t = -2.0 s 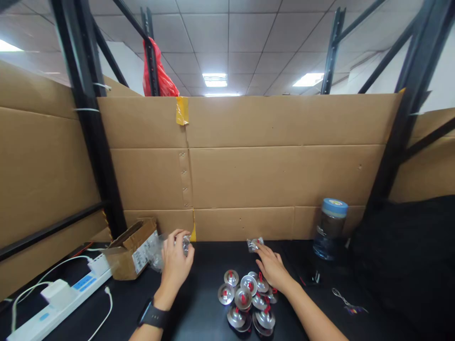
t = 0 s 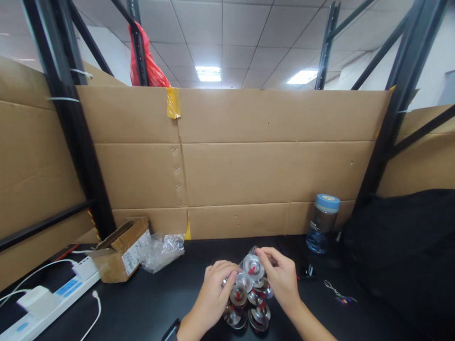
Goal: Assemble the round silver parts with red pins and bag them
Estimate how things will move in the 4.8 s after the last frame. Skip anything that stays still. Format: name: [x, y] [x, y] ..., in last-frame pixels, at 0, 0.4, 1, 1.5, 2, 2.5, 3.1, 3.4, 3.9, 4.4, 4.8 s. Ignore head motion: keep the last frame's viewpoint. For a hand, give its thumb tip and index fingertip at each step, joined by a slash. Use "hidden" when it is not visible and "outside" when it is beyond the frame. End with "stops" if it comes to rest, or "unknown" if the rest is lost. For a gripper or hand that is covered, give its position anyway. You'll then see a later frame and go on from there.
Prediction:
clear plastic bag: [251, 263] [279, 233] [227, 271] [166, 246] [167, 248] hidden hidden hidden hidden hidden hidden
round silver disc: hidden hidden [316, 309] [314, 312] [276, 299] [229, 286] [235, 283] [238, 285] [235, 273] stops
small red pin: hidden hidden hidden hidden hidden [227, 287] [232, 287] [235, 284] [234, 278] [233, 273] [232, 269]
left hand: [236, 272]/[245, 272] [218, 260]/[224, 257] [224, 264]/[224, 251] [164, 241]/[160, 231] [216, 263]/[221, 260] [231, 289]/[230, 290] [232, 282]/[233, 287] [232, 280]/[234, 283] [234, 278]/[237, 276] [233, 274]/[235, 277] [230, 268]/[229, 275]
right hand: [257, 252]/[255, 256] [280, 233]/[280, 234] [244, 261]/[241, 259] [315, 313]/[295, 286] [272, 294]/[269, 299] [226, 278]/[227, 275] [234, 281]/[231, 275] [236, 281]/[233, 276] [238, 273]/[237, 259] [232, 297]/[232, 261] [235, 290]/[233, 263]

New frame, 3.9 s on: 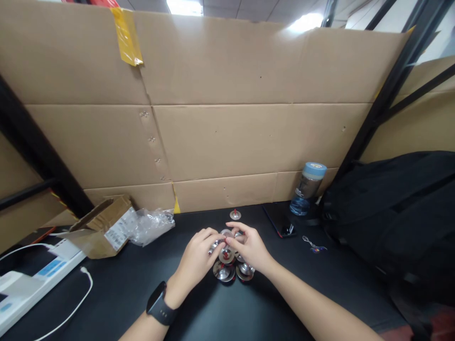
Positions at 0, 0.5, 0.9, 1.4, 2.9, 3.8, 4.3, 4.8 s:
round silver disc: [235, 215] [235, 215] [235, 215] [235, 215] [220, 240] [254, 215] [253, 220] [256, 219]
round silver disc: [223, 240] [224, 242] [225, 241] [252, 221] [256, 220] hidden hidden hidden
small red pin: [222, 244] [221, 239] [220, 236] [200, 235] hidden hidden hidden hidden
small red pin: [235, 212] [235, 212] [235, 212] [235, 212] [221, 232] [196, 235] hidden hidden
left hand: [223, 243]/[226, 241] [221, 240]/[224, 243] [218, 236]/[218, 241] [196, 230]/[195, 236] [219, 238]/[219, 241] [189, 232]/[191, 231] [215, 239]/[218, 242] [220, 239]/[222, 236]
right hand: [227, 239]/[225, 227] [220, 259]/[220, 229] [223, 253]/[221, 231] [250, 229]/[250, 217] [224, 250]/[220, 233] [255, 218]/[252, 212] [250, 221]/[246, 215] [224, 249]/[219, 241]

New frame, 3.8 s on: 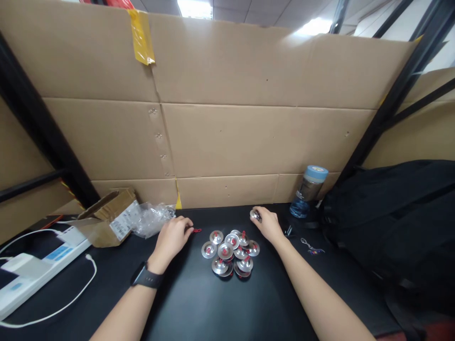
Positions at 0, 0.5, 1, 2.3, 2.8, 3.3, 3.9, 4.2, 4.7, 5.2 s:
round silver disc: [216, 237] [217, 236] [225, 237] [227, 234] [253, 216] [254, 219] [260, 219] stops
round silver disc: [208, 250] [208, 250] [208, 250] [208, 250] [208, 250] [210, 252] [222, 243] [226, 232] [223, 231] [229, 235]
small red pin: [216, 237] [219, 236] [223, 234] [223, 233] [197, 231] hidden hidden hidden hidden hidden
small red pin: [208, 249] [208, 249] [208, 249] [208, 249] [208, 249] [208, 248] [220, 236] [226, 227] [226, 233] [227, 238]
left hand: [191, 227]/[192, 226] [215, 235]/[218, 238] [220, 235]/[222, 232] [220, 235]/[223, 235] [195, 229]/[197, 228] [214, 251]/[214, 254] [219, 237]/[222, 238] [220, 236]/[221, 233] [221, 237]/[224, 235] [222, 240]/[226, 238]
right hand: [255, 218]/[252, 212] [250, 220]/[246, 214] [224, 245]/[219, 237] [228, 236]/[234, 233] [249, 220]/[250, 216] [256, 223]/[251, 220] [221, 252]/[218, 241] [229, 233]/[228, 236] [226, 240]/[231, 240] [224, 247]/[232, 238]

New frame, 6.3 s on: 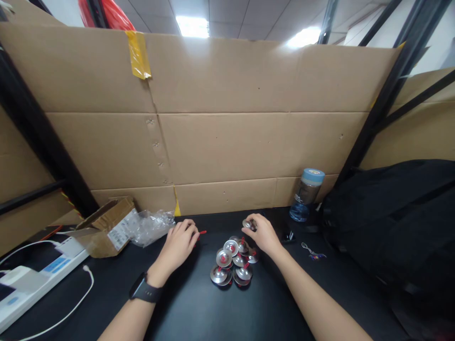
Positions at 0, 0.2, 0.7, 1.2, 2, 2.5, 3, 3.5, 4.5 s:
round silver disc: [224, 258] [224, 258] [224, 260] [225, 260] [227, 250] [256, 224] [257, 225] [256, 228] hidden
round silver disc: hidden hidden hidden hidden hidden [225, 255] [224, 253] [224, 252] [217, 247]
small red pin: [203, 232] [196, 239] hidden hidden hidden hidden hidden hidden hidden
small red pin: [223, 259] [223, 259] hidden hidden [225, 247] [199, 241] hidden hidden hidden
left hand: [198, 233]/[198, 236] [192, 238]/[191, 242] [225, 259]/[230, 257] [224, 258]/[221, 261] [220, 247]/[219, 251] [194, 240]/[196, 241] [229, 260]/[240, 252] [223, 256]/[229, 254] [215, 242]/[219, 245]
right hand: [245, 230]/[246, 225] [253, 230]/[252, 226] [255, 230]/[254, 225] [254, 229]/[253, 221] [223, 269]/[222, 243] [253, 230]/[256, 224] [259, 229]/[257, 225] [258, 229]/[258, 229] [235, 239]/[233, 223]

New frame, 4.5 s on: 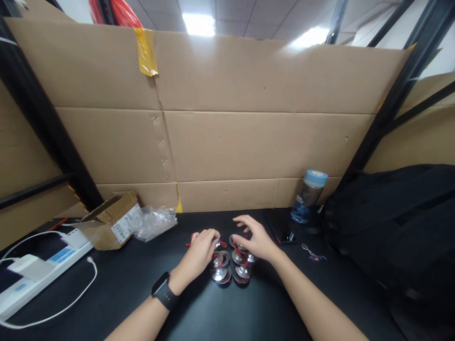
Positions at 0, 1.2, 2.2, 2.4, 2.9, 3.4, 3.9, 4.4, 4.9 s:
round silver disc: [217, 243] [246, 222] [260, 226] [260, 226] [260, 226] [260, 226] hidden hidden hidden
round silver disc: [217, 259] [217, 259] [217, 249] [222, 247] [222, 240] [227, 240] [255, 223] [259, 226] [260, 227]
round silver disc: [219, 273] [219, 273] [219, 273] [219, 273] [219, 273] [219, 273] [219, 273] [221, 272] [222, 253]
small red pin: [223, 244] [207, 231] hidden hidden hidden hidden hidden hidden hidden
small red pin: hidden [212, 252] [221, 242] [223, 241] [221, 236] [227, 239] [200, 235] hidden hidden
small red pin: hidden hidden hidden hidden hidden hidden [220, 265] [221, 262] [224, 248]
left hand: [216, 239]/[219, 242] [204, 232]/[209, 232] [214, 244]/[219, 247] [219, 244]/[222, 247] [215, 235]/[218, 233] [220, 245]/[220, 248] [198, 237]/[199, 238] [226, 265]/[228, 266] [221, 247]/[224, 251]
right hand: [236, 236]/[234, 221] [240, 231]/[242, 219] [229, 248]/[227, 236] [220, 259]/[220, 250] [224, 248]/[225, 237] [221, 254]/[225, 233] [255, 226]/[250, 220] [259, 228]/[258, 228] [226, 259]/[223, 244]

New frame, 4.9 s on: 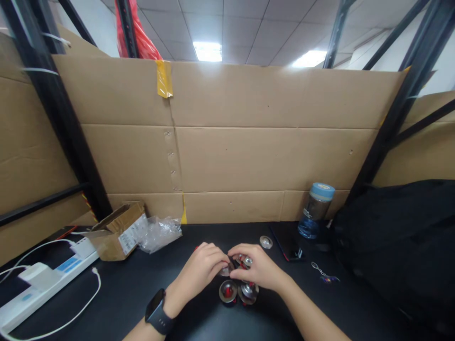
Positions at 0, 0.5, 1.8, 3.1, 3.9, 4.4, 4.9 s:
round silver disc: [227, 269] [228, 250] [265, 241] [266, 241] hidden hidden hidden
round silver disc: [229, 272] [229, 272] [231, 266] [230, 259] [266, 238] [266, 241] hidden
small red pin: [228, 263] [231, 248] hidden hidden hidden hidden hidden
small red pin: hidden [227, 264] hidden [234, 260] [199, 249] hidden hidden
left hand: [226, 262]/[229, 266] [217, 246]/[218, 242] [228, 262]/[233, 267] [227, 256]/[230, 259] [195, 248]/[199, 250] [232, 294]/[237, 298] [226, 282]/[224, 288]
right hand: [231, 276]/[228, 258] [231, 260]/[231, 248] [267, 245]/[264, 241] [231, 273]/[226, 249] [268, 242]/[267, 234] [267, 245]/[264, 237] [246, 254]/[240, 242]

